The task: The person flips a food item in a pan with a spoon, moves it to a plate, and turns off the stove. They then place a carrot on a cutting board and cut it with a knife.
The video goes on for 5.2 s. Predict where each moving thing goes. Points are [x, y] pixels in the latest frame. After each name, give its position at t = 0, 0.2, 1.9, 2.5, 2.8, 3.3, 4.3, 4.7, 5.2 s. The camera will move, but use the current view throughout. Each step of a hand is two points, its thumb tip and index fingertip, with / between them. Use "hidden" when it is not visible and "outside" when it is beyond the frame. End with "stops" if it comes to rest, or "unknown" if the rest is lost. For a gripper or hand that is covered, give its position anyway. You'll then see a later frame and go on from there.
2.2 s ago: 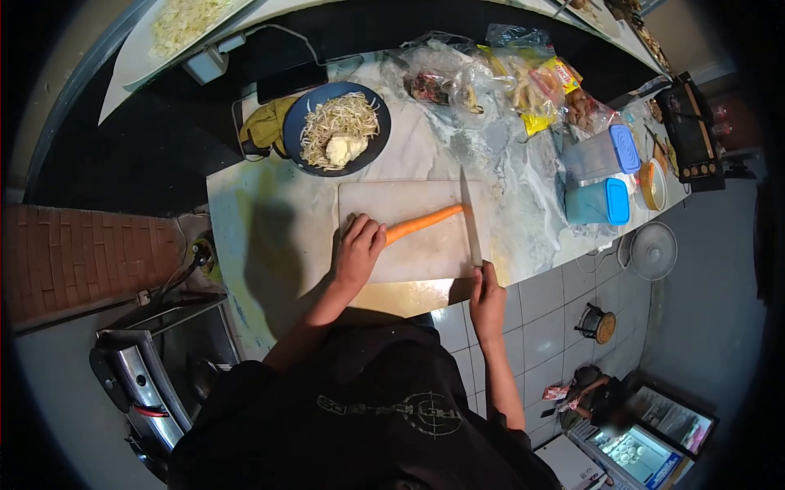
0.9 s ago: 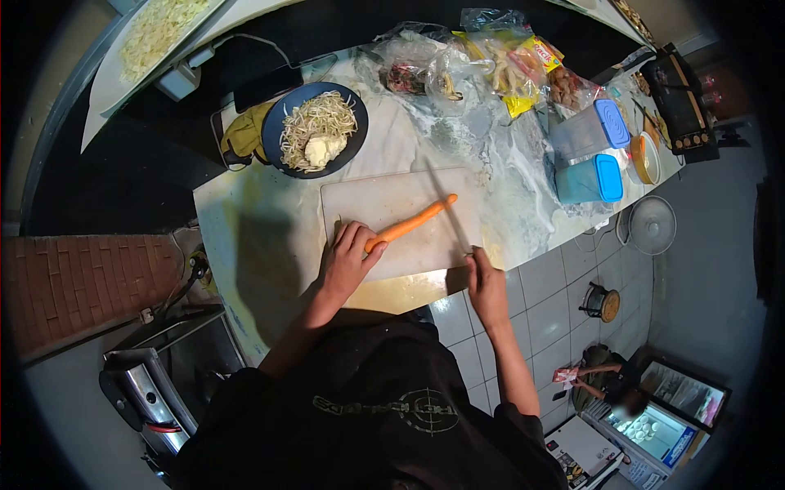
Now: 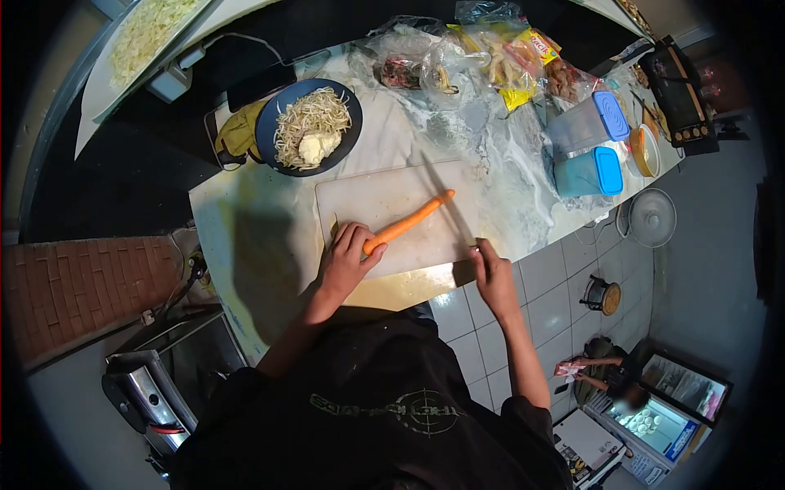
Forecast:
kitchen knife: [454, 211] [450, 209] [446, 205] [450, 203] [460, 197] [428, 214] [390, 239] [418, 227] [431, 221]
right hand: [473, 248]/[475, 241] [470, 246]/[471, 241] [469, 241]/[472, 233] [472, 237]/[474, 231] [474, 233]/[475, 226] [451, 249]/[454, 238] [422, 277]/[425, 269] [436, 269]/[437, 263] [446, 265]/[448, 259]

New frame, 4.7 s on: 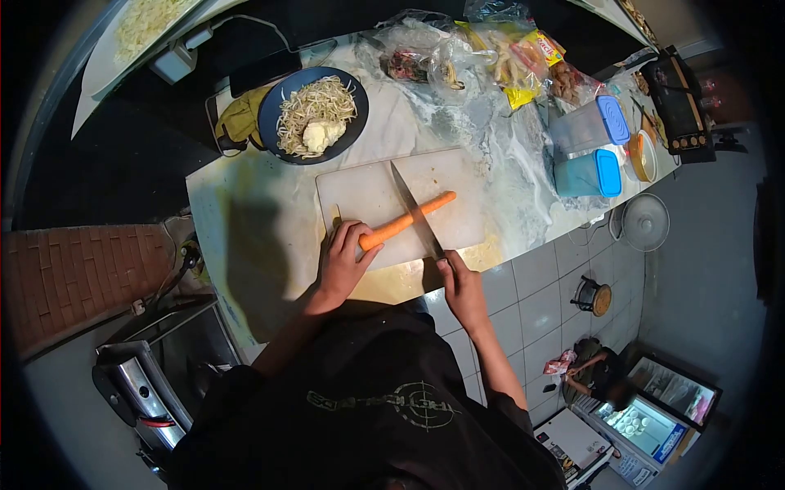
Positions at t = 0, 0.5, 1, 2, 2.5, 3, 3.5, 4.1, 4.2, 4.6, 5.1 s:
kitchen knife: [421, 219] [434, 215] [423, 216] [391, 235] [394, 232] [400, 225] [429, 212] [435, 212] [404, 226] [411, 225] [411, 225]
right hand: [438, 262]/[439, 256] [447, 259]/[449, 253] [441, 263]/[443, 256] [426, 272]/[429, 264] [426, 267]/[428, 259] [435, 260]/[438, 253] [447, 251]/[451, 248] [449, 255]/[460, 259] [439, 263]/[449, 265] stops

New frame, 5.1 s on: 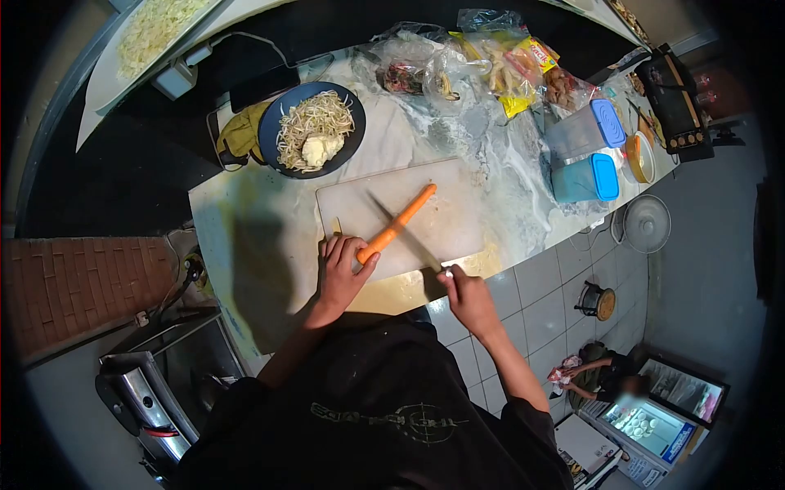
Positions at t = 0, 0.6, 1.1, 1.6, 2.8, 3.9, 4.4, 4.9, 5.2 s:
kitchen knife: [410, 236] [424, 226] [436, 223] [436, 223] [412, 234] [450, 219] [452, 220] [464, 214] [436, 223]
right hand: [444, 272]/[453, 272] [447, 266]/[459, 271] [455, 261]/[464, 267] [454, 260]/[461, 268] [442, 271]/[451, 275] [459, 259]/[466, 265] [465, 259]/[474, 267] [473, 253]/[482, 263] [459, 259]/[471, 265]

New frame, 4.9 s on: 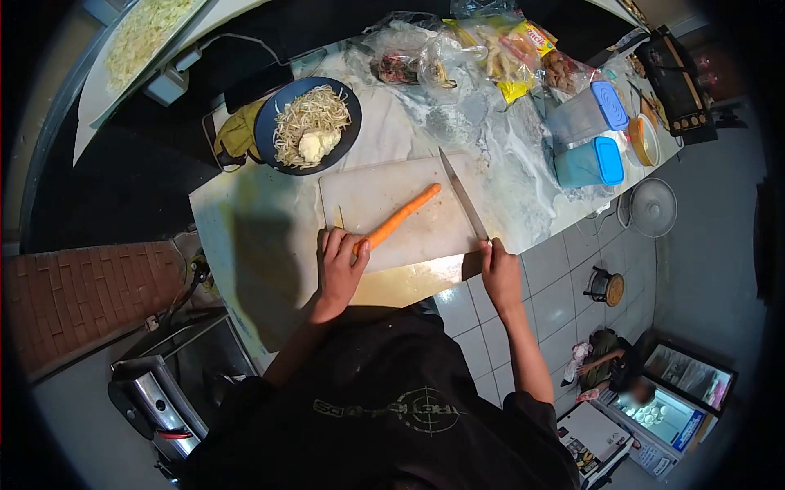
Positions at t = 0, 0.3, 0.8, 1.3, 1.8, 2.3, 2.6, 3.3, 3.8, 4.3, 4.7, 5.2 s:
kitchen knife: [466, 203] [438, 213] [453, 202] [462, 192] [458, 198] [384, 247] [383, 251] [410, 224] [424, 214] [384, 239] [389, 237] [394, 234]
right hand: [477, 243]/[487, 252] [464, 249]/[476, 255] [470, 237]/[483, 244] [478, 234]/[489, 242] [472, 233]/[478, 247] [422, 288]/[431, 283] [418, 290]/[424, 293] [434, 270]/[444, 274] [443, 257]/[454, 264] [420, 279]/[432, 280] [423, 276]/[436, 277] [428, 271]/[442, 272]

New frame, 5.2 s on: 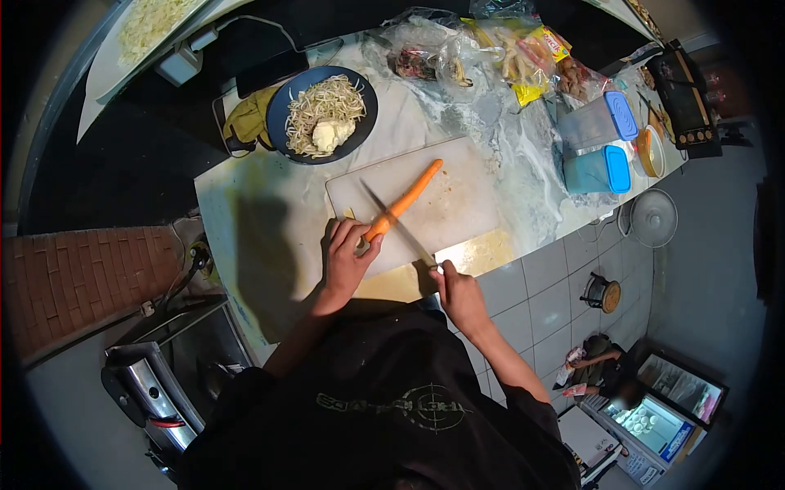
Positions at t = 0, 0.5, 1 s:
kitchen knife: [404, 229] [399, 231] [426, 215]
right hand: [436, 267]/[449, 269] [435, 268]/[448, 268] [455, 248]/[465, 249]

